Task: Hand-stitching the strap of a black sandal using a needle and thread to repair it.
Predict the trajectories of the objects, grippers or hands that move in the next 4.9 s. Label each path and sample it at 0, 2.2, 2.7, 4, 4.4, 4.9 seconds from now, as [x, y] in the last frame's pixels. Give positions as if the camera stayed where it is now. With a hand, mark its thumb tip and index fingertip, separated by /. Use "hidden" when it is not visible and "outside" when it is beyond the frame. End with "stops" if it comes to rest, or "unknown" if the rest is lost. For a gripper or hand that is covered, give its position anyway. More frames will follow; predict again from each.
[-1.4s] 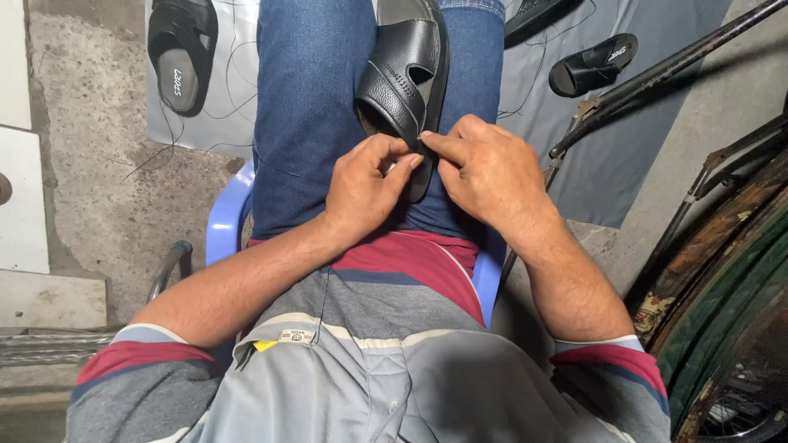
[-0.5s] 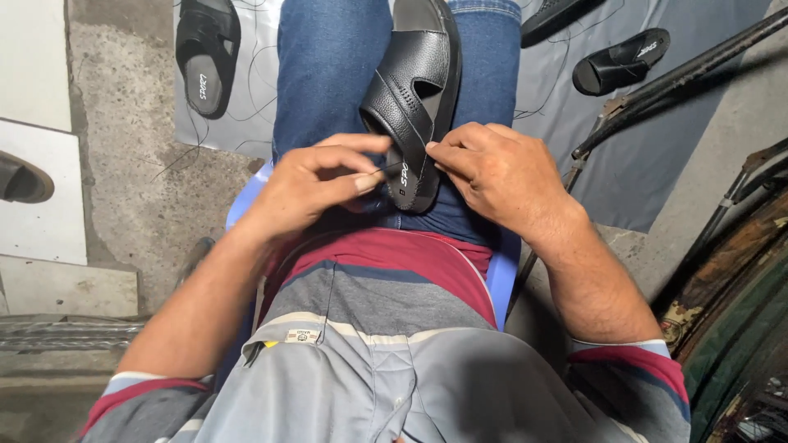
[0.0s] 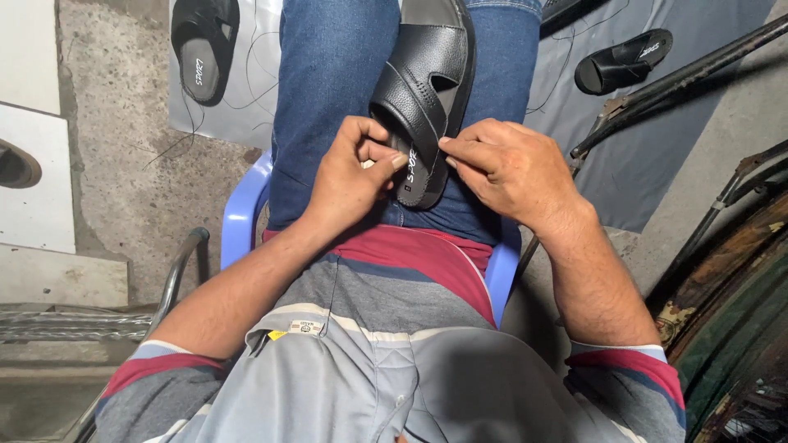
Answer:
brass-handled stitching needle: hidden hidden [477, 165] [446, 156] [437, 147] [435, 147]
left hand: [399, 159]/[385, 138] [409, 190]/[418, 169] [375, 253]/[397, 263] [377, 177]/[374, 136] [417, 163]/[409, 156] [412, 161]/[406, 157]

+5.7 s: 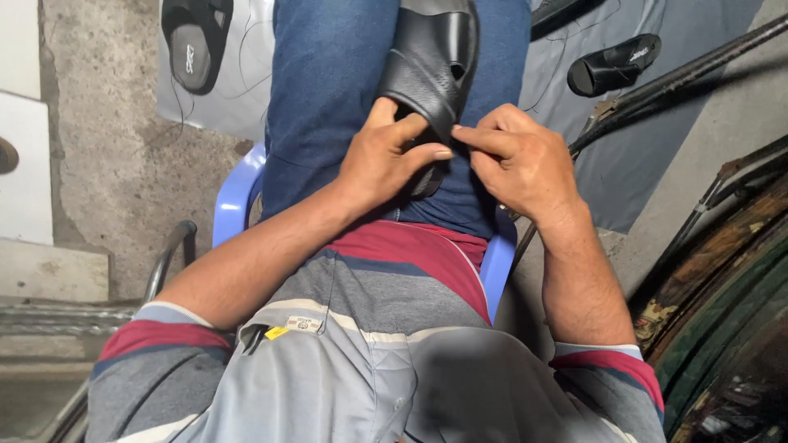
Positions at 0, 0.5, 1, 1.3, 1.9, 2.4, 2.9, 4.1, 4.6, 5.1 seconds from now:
black leather sandal: [430, 81] [432, 74] [434, 75] [452, 80] [430, 84] [413, 104] [417, 99] [429, 95] [424, 102] [420, 103]
brass-handled stitching needle: hidden hidden [491, 137] hidden hidden hidden hidden [484, 175] [459, 170] [479, 177]
black stitching thread: hidden hidden hidden hidden hidden hidden hidden [448, 159] [434, 158] [437, 186]
left hand: [443, 151]/[438, 123] [452, 148]/[440, 131] [458, 147]/[438, 113] [465, 222]/[474, 154] [412, 219]/[430, 167] [365, 194]/[371, 189] [397, 161]/[384, 144] [438, 161]/[442, 157] [426, 188]/[432, 181] [420, 187]/[425, 182]
right hand: [479, 145]/[457, 130] [472, 139]/[459, 123] [468, 128]/[467, 118] [498, 126]/[503, 118] [466, 142]/[467, 128] [451, 163]/[441, 153] [448, 159]/[438, 147] [455, 168]/[449, 146] [454, 165]/[458, 154] [452, 202]/[439, 206]

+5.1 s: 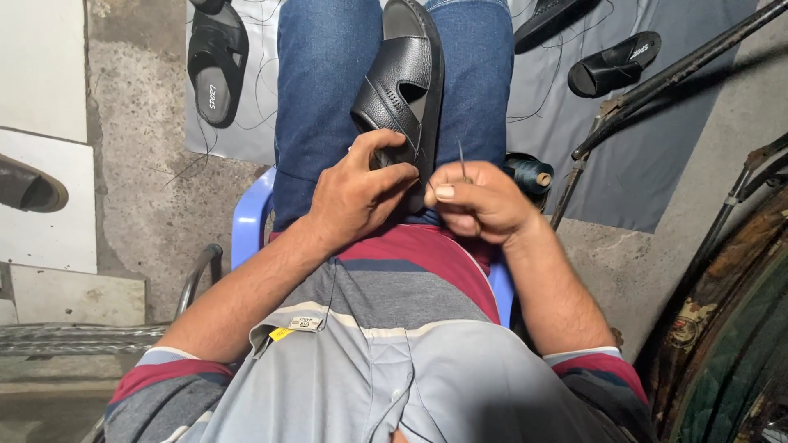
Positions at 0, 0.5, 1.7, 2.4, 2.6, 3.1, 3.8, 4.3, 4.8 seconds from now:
brass-handled stitching needle: [464, 167] [667, 140] [466, 158] [417, 147] [416, 147] [418, 142] [413, 151] hidden hidden
black stitching thread: [426, 180] [423, 154] [423, 148] [411, 158] [411, 161] [416, 154] [407, 166] hidden hidden
left hand: [408, 181]/[412, 175] [385, 180]/[383, 160] [384, 153]/[393, 152] [363, 166]/[360, 133] [398, 173]/[389, 148] [406, 168]/[400, 165] [394, 173]/[395, 169] [378, 177]/[385, 167] [404, 167]/[389, 157]
right hand: [441, 194]/[430, 199] [646, 115]/[650, 99] [439, 142]/[433, 137] [446, 155]/[427, 144] [448, 155]/[423, 144] [446, 157]/[422, 142] [419, 154]/[422, 150] [435, 158]/[433, 150] [451, 158]/[435, 145]

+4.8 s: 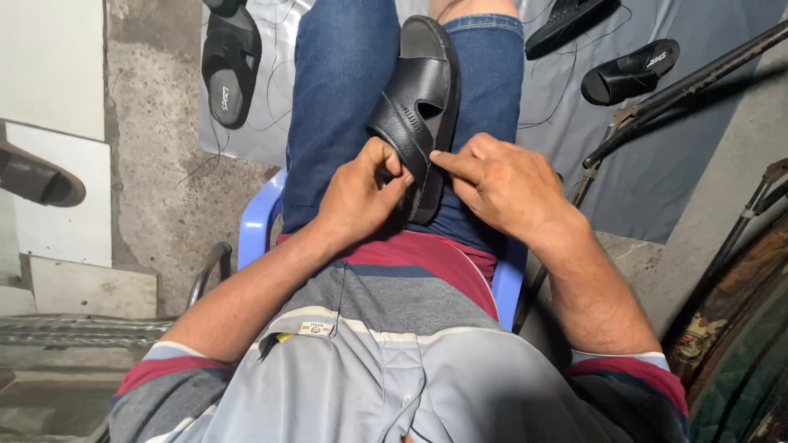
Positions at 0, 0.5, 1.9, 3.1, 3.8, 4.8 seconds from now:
brass-handled stitching needle: hidden hidden [472, 171] hidden [435, 154] hidden
left hand: [407, 179]/[393, 169] [448, 182]/[453, 159] [379, 197]/[385, 192] [245, 155]/[246, 157] [414, 167]/[410, 168] [417, 175]/[414, 176]
right hand: [454, 174]/[438, 159] [505, 187]/[474, 146] [448, 162]/[445, 153] [483, 177]/[468, 152] [464, 162]/[445, 154] [451, 167]/[431, 149]

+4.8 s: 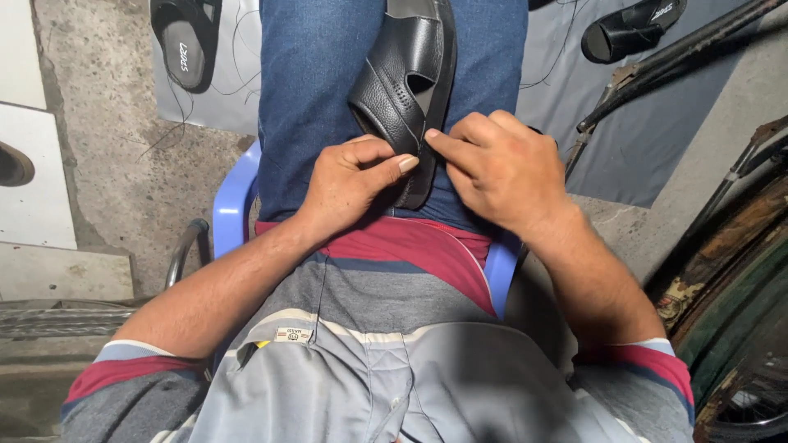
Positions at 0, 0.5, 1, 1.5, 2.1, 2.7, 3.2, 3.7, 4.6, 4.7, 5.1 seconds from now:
black leather sandal: [405, 94] [408, 92] [411, 95] [408, 88] [410, 94] [414, 102] [424, 106] [421, 107] [416, 99] stops
brass-handled stitching needle: hidden hidden hidden hidden hidden hidden [484, 179] [496, 168] [489, 146] stops
black stitching thread: [420, 148] [421, 149] hidden hidden hidden [437, 156] [443, 173] [441, 172] hidden hidden hidden
left hand: [412, 162]/[409, 163] [408, 166]/[409, 161] [357, 184]/[363, 180] [400, 158]/[381, 145] [397, 157]/[378, 147] [419, 188]/[412, 149] [429, 175]/[433, 169] [424, 194]/[425, 186] [354, 211]/[370, 216] [286, 239]/[306, 256] [401, 167]/[398, 140]
right hand: [451, 154]/[429, 135] [436, 144]/[434, 139] [441, 144]/[438, 140] [438, 150]/[432, 140] [442, 152]/[433, 143] [512, 174]/[477, 140] [453, 172]/[449, 166] [465, 171]/[465, 166] [460, 134]/[462, 129] stops

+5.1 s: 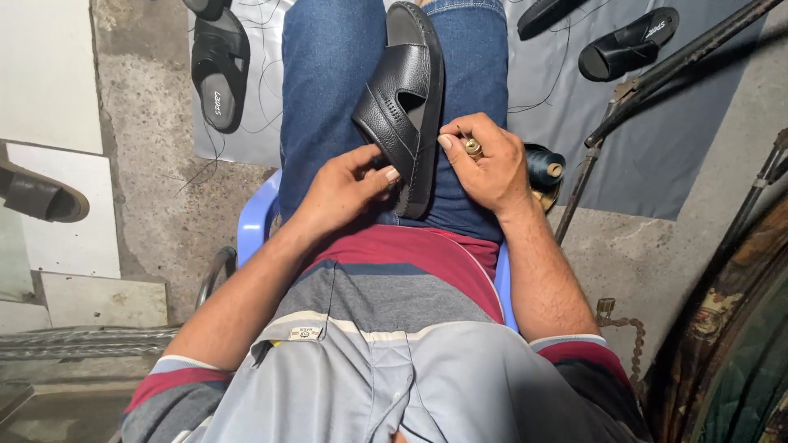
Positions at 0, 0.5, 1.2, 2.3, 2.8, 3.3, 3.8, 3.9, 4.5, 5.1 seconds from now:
brass-handled stitching needle: [470, 146] [469, 150] [415, 144] [419, 147] [419, 147] [457, 153] [499, 160] [508, 162] [466, 163] [561, 142]
black stitching thread: hidden hidden [409, 160] [413, 166] hidden hidden hidden [458, 161] [425, 172] [424, 185]
left hand: [397, 175]/[395, 152] [367, 161]/[378, 158] [390, 173]/[385, 148] [347, 193]/[352, 186] [384, 166]/[370, 149] [383, 169]/[372, 161] [443, 162]/[443, 133] [436, 158]/[437, 148] [411, 186]/[415, 179] [368, 182]/[366, 151]
right hand: [445, 135]/[444, 132] [440, 137]/[439, 134] [445, 154]/[422, 145] [426, 151]/[423, 146] [428, 152]/[423, 143] [468, 157]/[438, 135] [508, 161]/[474, 122] [481, 171]/[466, 127] [442, 175]/[439, 165] [552, 128]/[556, 85]

